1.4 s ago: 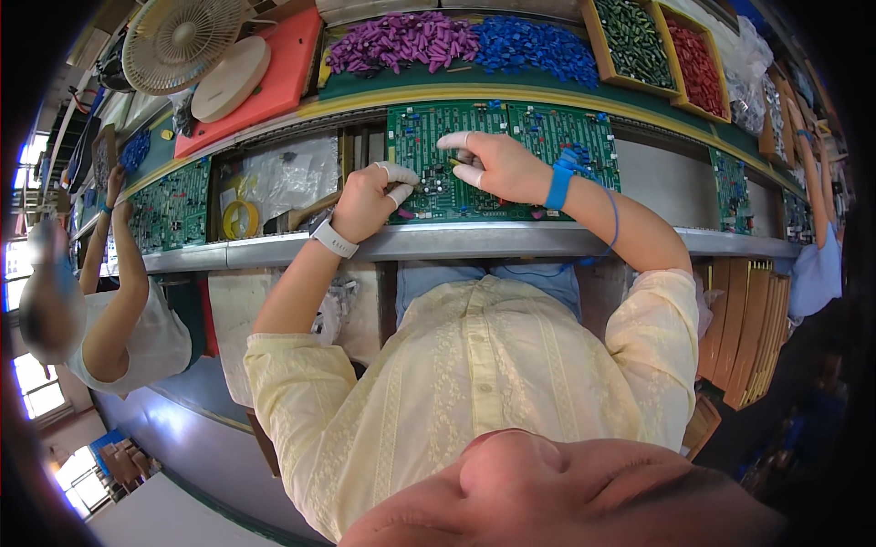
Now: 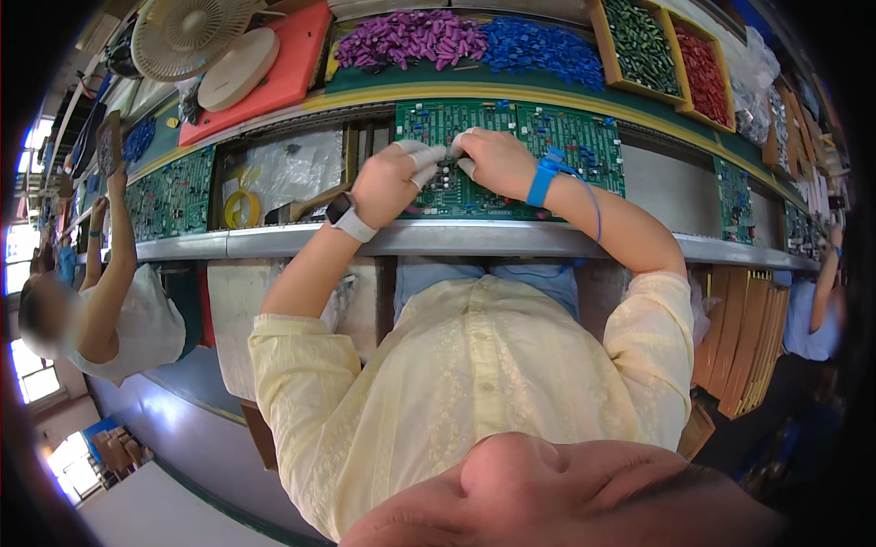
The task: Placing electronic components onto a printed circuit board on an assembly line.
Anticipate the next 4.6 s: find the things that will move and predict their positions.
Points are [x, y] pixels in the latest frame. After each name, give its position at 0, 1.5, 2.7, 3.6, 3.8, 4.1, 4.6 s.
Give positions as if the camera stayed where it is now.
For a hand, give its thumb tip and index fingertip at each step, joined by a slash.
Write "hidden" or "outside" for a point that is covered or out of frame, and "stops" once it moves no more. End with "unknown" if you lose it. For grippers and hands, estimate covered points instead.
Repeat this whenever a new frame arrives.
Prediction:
gray rectangular component: hidden hidden [720, 343] [517, 178] [502, 177] stops
left hand: [427, 170]/[438, 150] [295, 308]/[289, 300] [410, 201]/[410, 187] [416, 205]/[419, 191] [417, 203]/[418, 191] unknown
right hand: [466, 163]/[461, 157] [685, 243]/[683, 239] [726, 345]/[722, 329] [521, 190]/[506, 163] [510, 188]/[496, 166] [505, 188]/[497, 169] [509, 187]/[503, 172]

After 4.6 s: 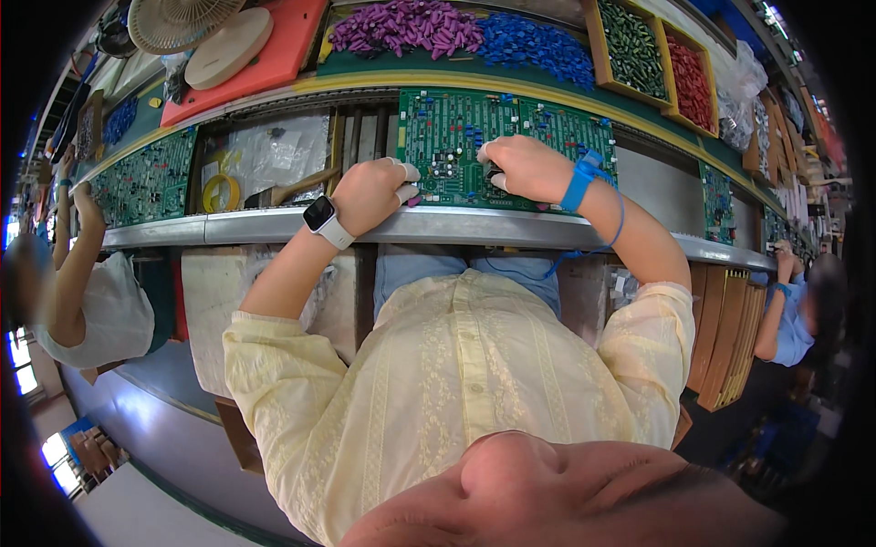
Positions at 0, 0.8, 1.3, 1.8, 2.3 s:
green circuit board: [509, 150] [509, 146] [501, 133] [551, 146] [619, 166]
green circuit board: [145, 181] [145, 181] [145, 181] [163, 184] [170, 178]
left hand: [410, 190]/[412, 179] [420, 189]/[423, 174] [236, 142]/[226, 126] [145, 183]/[130, 196] [155, 177]/[141, 184]
right hand: [500, 180]/[493, 164] [502, 180]/[490, 156] [391, 215]/[386, 192] [448, 215]/[448, 192] [529, 197]/[531, 180]

